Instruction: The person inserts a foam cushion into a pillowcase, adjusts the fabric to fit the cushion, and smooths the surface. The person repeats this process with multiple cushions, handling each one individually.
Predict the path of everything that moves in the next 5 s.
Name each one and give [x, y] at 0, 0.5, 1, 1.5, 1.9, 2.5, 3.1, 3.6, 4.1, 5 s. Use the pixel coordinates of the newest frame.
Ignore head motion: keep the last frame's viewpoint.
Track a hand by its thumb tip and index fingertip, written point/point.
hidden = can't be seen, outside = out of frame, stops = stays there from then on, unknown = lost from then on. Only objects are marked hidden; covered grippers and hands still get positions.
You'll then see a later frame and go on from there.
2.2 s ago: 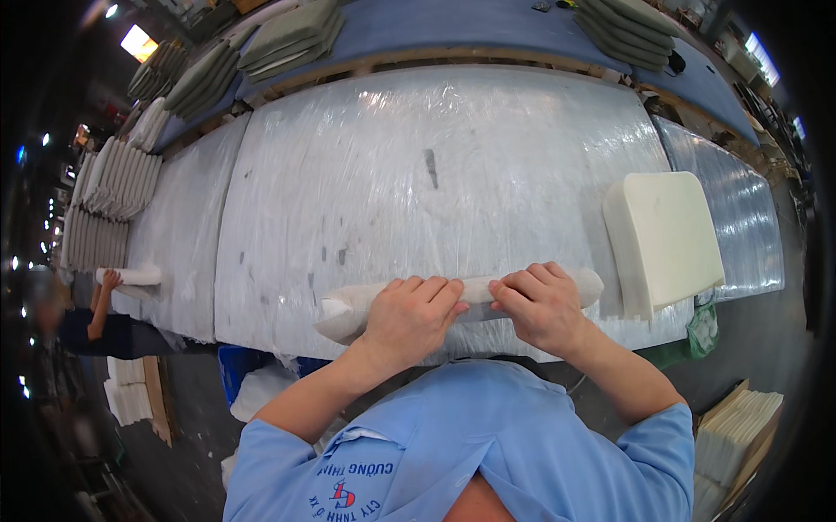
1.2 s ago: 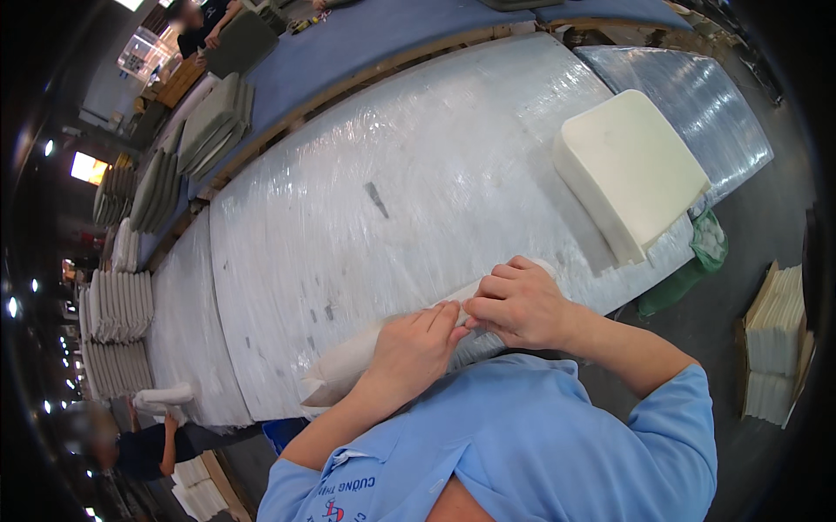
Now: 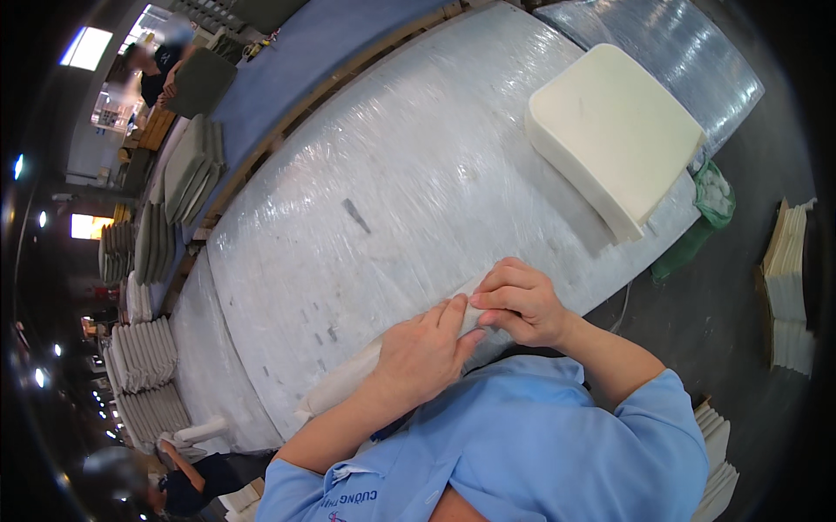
foam cushion in beige fabric cover: [431, 337] [453, 316] [443, 321] [433, 346] [439, 363] [465, 381] [441, 379] [451, 380] [424, 363] [466, 374]
left hand: [479, 337]/[458, 295] [483, 315]/[479, 262] [485, 319]/[485, 293] [470, 350]/[480, 335] [454, 340]/[461, 327] [448, 317]/[446, 301] [446, 394]/[437, 364] [371, 362]/[367, 350] [335, 420]/[331, 396] [380, 358]/[398, 341]
right hand: [477, 322]/[476, 304] [500, 307]/[493, 279] [495, 302]/[497, 296] [504, 314]/[494, 326] [491, 316]/[479, 321] [459, 309]/[456, 303] [472, 406]/[447, 381] [471, 290]/[462, 284] [496, 263]/[489, 257] [509, 395]/[474, 378]

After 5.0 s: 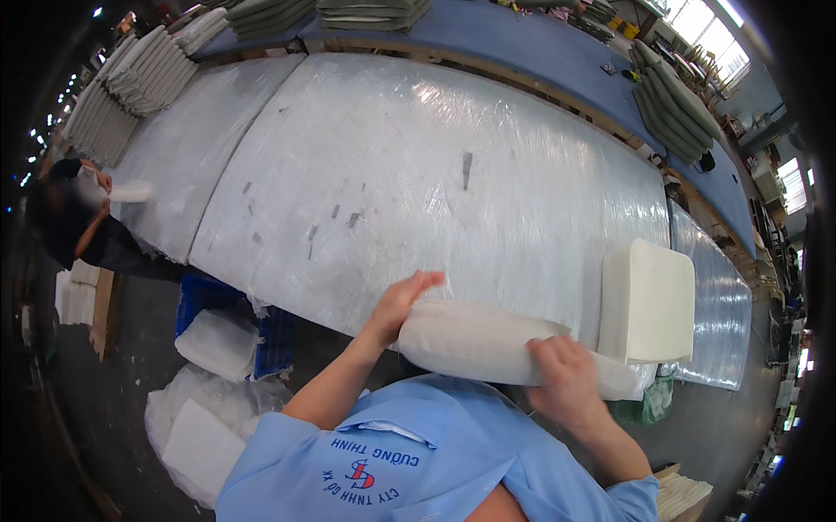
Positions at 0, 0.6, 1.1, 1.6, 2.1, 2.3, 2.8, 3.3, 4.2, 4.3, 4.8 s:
foam cushion in beige fabric cover: [503, 345] [482, 380] [471, 395] [457, 396] [457, 394] [458, 390] [462, 391] [465, 391] [489, 272] [498, 253] [507, 272]
left hand: [422, 275]/[437, 277] [437, 326]/[434, 317] [466, 324]/[463, 316] [474, 317]/[458, 321] [475, 306]/[460, 316] [478, 306]/[461, 314] [453, 315]/[448, 313] [460, 308]/[454, 306] [465, 195]/[509, 233] [502, 212]/[531, 239] [514, 255]/[525, 212]
right hand: [537, 381]/[537, 348] [495, 319]/[497, 310] [495, 323]/[498, 322] [495, 333]/[493, 341] [501, 319]/[501, 323] [501, 317]/[503, 321] [524, 333]/[524, 332] [523, 331]/[525, 330] [514, 302]/[490, 303] [501, 282]/[475, 278] [550, 265]/[526, 237]

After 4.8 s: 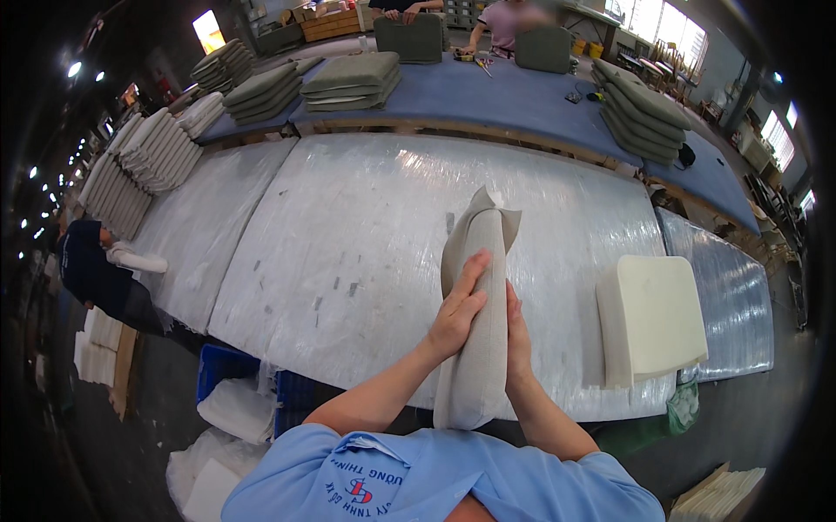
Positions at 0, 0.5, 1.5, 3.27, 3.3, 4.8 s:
foam cushion in beige fabric cover: [481, 313] [469, 311] [463, 311] [467, 312] [470, 313] [484, 376]
left hand: [480, 297]/[487, 258] [454, 264]/[461, 248] [465, 227]/[463, 228] [455, 205]/[457, 211] [457, 204]/[457, 208] [391, 325]/[407, 329]
right hand: [518, 300]/[499, 280] [491, 299]/[492, 274] [496, 201]/[490, 221] [477, 196]/[471, 205] [479, 197]/[473, 207] [587, 373]/[569, 372]

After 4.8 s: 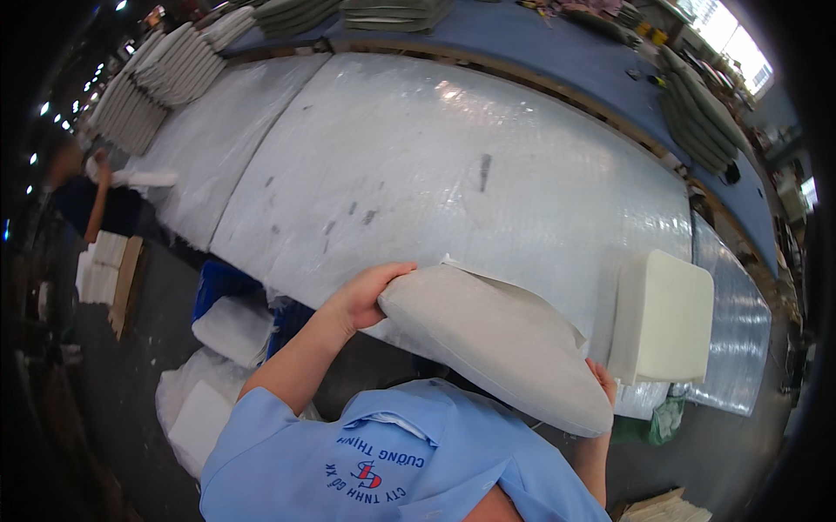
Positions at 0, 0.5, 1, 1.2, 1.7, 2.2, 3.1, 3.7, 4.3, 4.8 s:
foam cushion in beige fabric cover: [496, 342] [497, 321] [509, 312] [509, 313] [504, 322] [472, 271] [494, 277] [495, 278] [496, 279] [490, 271]
left hand: [408, 268]/[424, 274] [389, 276]/[414, 272] [397, 256]/[425, 259] [389, 251]/[424, 257] [394, 240]/[421, 254] [488, 264]/[487, 288] [503, 177]/[514, 150] [527, 153]/[533, 172] [504, 159]/[508, 156] [501, 253]/[489, 210]
right hand: [597, 364]/[579, 357] [629, 331]/[608, 324] [635, 329]/[604, 313] [624, 334]/[604, 317] [583, 351]/[565, 333] [485, 292]/[491, 272] [553, 180]/[544, 188] [535, 146]/[544, 173] [561, 172]/[560, 165] [505, 259]/[521, 222]

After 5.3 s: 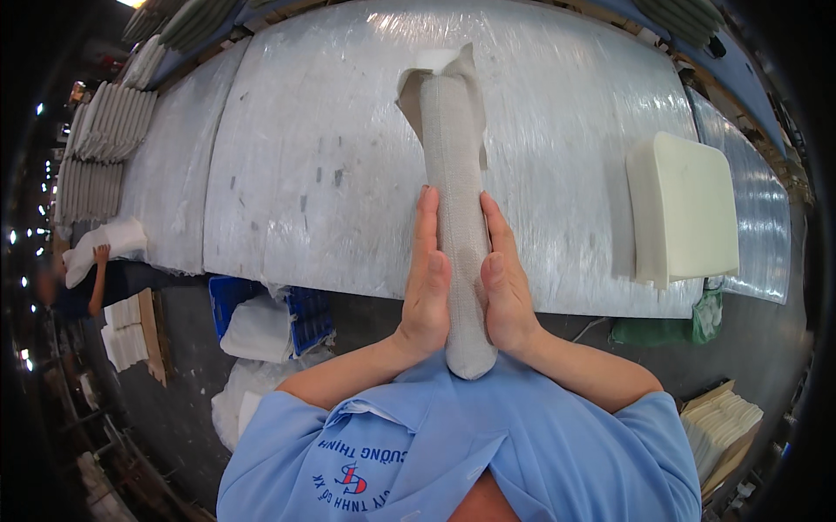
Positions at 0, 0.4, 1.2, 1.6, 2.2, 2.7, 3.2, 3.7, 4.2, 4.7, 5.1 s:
foam cushion in beige fabric cover: [461, 222] [460, 217] [456, 211] [459, 212] [457, 210] [460, 207] [460, 213] [456, 202] [459, 200] [430, 219] [467, 239]
left hand: [441, 255]/[432, 192] [417, 239]/[418, 178] [379, 83]/[392, 69] [396, 58]/[396, 58] [420, 139]/[416, 114] [460, 237]/[429, 177] [467, 290]/[437, 214] [458, 238]/[429, 177] [447, 72]/[431, 58] [339, 127]/[347, 115] [366, 291]/[383, 274]
right hand: [492, 256]/[488, 199] [498, 229]/[488, 182] [472, 88]/[466, 66] [462, 80]/[466, 55] [466, 156]/[472, 113] [482, 233]/[481, 167] [484, 296]/[483, 211] [481, 248]/[483, 185] [480, 126]/[479, 104] [530, 249]/[523, 253] [554, 102]/[530, 120]

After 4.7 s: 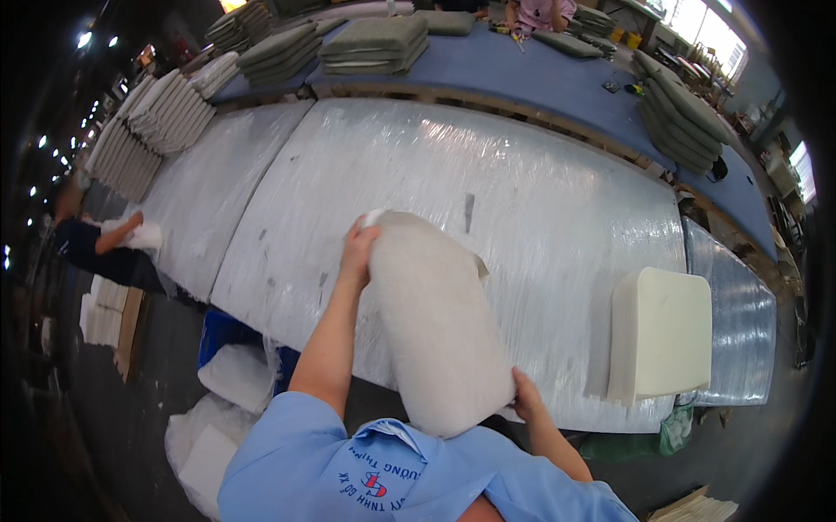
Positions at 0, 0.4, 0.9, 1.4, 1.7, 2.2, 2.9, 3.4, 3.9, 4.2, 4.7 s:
foam cushion in beige fabric cover: [438, 324] [466, 347] [408, 360] [394, 372] [350, 417] [399, 354] [396, 366] [394, 353] [396, 348] stops
left hand: [384, 225]/[393, 216] [365, 369]/[382, 359] [353, 400]/[362, 385] [380, 437]/[341, 409] [374, 434]/[335, 406] [381, 415]/[360, 409] [389, 412]/[393, 412] [390, 395]/[404, 394] [399, 387]/[390, 385] [395, 379]/[388, 376] [401, 387]/[398, 379]
right hand: [518, 364]/[511, 367] [565, 242]/[542, 255] [461, 237]/[463, 252] [439, 253]/[445, 250] [374, 344]/[371, 339] [362, 381]/[367, 377] [362, 402]/[372, 390] [368, 390]/[376, 372] [361, 382]/[375, 370] [353, 383]/[368, 372] [359, 380]/[371, 364]

